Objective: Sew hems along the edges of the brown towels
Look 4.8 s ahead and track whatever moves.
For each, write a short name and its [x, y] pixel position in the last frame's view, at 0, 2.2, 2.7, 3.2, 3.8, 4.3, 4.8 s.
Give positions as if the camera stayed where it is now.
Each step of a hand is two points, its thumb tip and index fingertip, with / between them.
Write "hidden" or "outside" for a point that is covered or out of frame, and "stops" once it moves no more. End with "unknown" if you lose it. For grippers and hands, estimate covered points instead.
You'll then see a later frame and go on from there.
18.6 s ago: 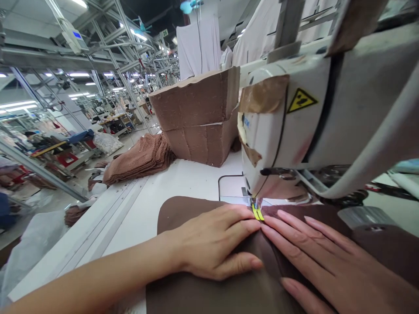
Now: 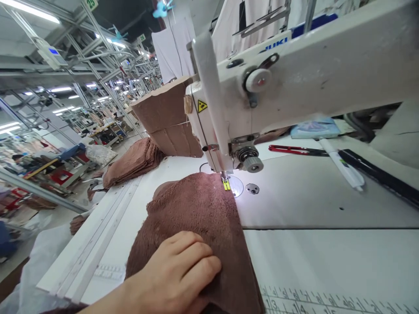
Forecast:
brown fleece towel with smooth lining: [193, 227] [193, 228] [190, 221] [189, 184] [184, 167] [178, 194] [185, 246]
left hand: [216, 279]/[222, 269] [234, 303]/[249, 296] [220, 290]/[239, 284] [217, 214]/[229, 217] [211, 179]/[221, 186] [202, 224]/[217, 226] [145, 225]/[143, 218]

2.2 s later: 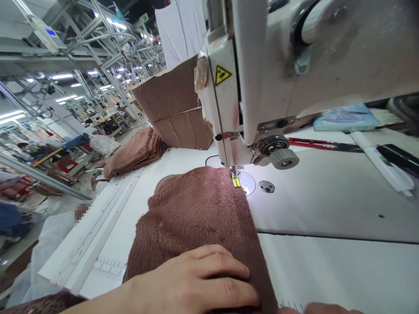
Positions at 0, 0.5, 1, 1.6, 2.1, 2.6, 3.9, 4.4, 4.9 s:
brown fleece towel with smooth lining: [198, 229] [195, 220] [193, 178] [188, 159] [181, 189] [187, 245] [236, 250] [233, 254] [238, 229]
left hand: outside/[264, 313] [231, 311]/[251, 298] [225, 214]/[239, 218] [219, 173]/[229, 181] [208, 224]/[224, 227] [144, 220]/[142, 213] [226, 193]/[219, 200] [230, 210]/[229, 208] [240, 233]/[235, 215]

